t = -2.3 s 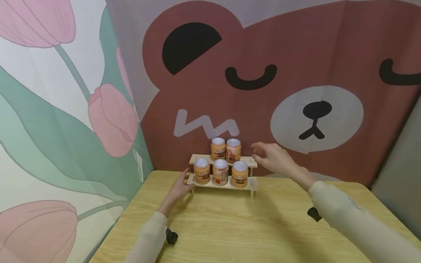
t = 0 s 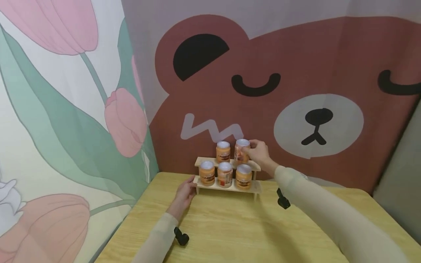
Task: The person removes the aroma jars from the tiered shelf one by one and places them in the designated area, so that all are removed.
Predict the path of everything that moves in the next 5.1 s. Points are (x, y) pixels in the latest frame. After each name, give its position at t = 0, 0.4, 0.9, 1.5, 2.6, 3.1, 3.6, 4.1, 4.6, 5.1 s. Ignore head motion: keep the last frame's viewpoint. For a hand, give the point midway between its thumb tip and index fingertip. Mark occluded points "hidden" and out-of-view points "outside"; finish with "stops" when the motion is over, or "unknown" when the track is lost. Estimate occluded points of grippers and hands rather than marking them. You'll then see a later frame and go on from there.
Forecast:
orange aroma jar: (242, 151) (259, 153) (290, 166) (327, 176) (348, 184) stops
right hand: (247, 145) (264, 147) (296, 159) (333, 170) (357, 180) (355, 182) (356, 169) (325, 154) (289, 150) (257, 149)

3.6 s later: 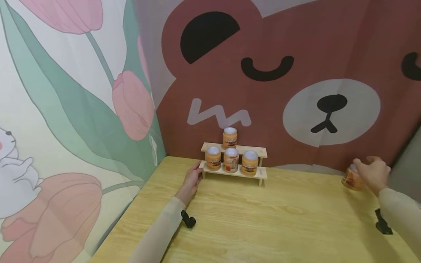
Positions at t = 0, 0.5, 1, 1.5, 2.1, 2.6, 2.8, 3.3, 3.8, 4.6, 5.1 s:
orange aroma jar: (230, 138) (230, 138) (230, 138) (230, 138) (230, 138) (230, 137) (230, 137) (230, 137) (230, 137) (233, 133) (242, 133)
right hand: (366, 160) (335, 144) (298, 139) (264, 137) (242, 139) (237, 136) (235, 138) (233, 138) (233, 138) (236, 132) (245, 132)

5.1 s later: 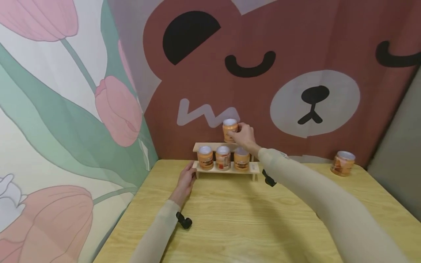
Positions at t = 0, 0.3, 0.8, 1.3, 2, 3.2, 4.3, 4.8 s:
orange aroma jar: (230, 131) (238, 129) (253, 129) (271, 135) (266, 167) (269, 166) (268, 165) (275, 161)
right hand: (233, 130) (241, 128) (256, 127) (275, 134) (285, 153) (271, 164) (269, 165) (279, 160)

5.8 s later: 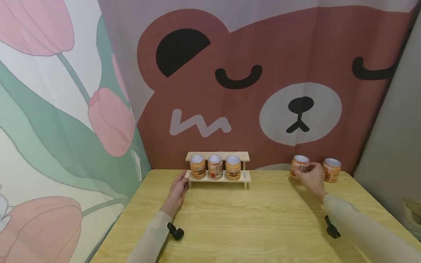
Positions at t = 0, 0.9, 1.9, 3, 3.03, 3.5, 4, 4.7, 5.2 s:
orange aroma jar: (300, 167) (308, 170) stops
right hand: (304, 167) (312, 170) (311, 154) (264, 160) (264, 160) (254, 164) (242, 163) (236, 165) (237, 164)

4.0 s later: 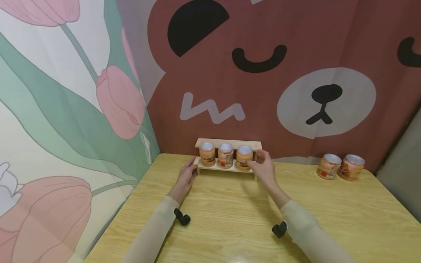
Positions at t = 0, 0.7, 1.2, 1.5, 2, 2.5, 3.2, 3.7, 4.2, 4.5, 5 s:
orange aroma jar: (244, 158) (245, 158) (245, 157) (246, 156) (253, 152) (262, 147) (277, 147) (295, 154) (303, 158) (305, 160) (308, 165)
right hand: (254, 155) (248, 156) (249, 156) (248, 154) (257, 149) (266, 145) (281, 145) (299, 152) (307, 156) (310, 157) (312, 162)

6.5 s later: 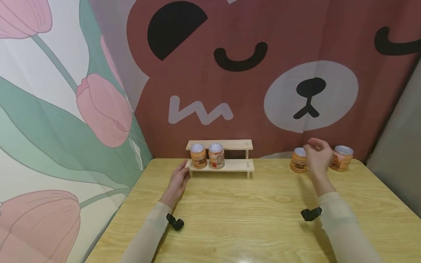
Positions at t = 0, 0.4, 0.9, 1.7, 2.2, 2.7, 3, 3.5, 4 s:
right hand: (310, 142) (295, 138) (267, 143) (228, 155) (221, 156) stops

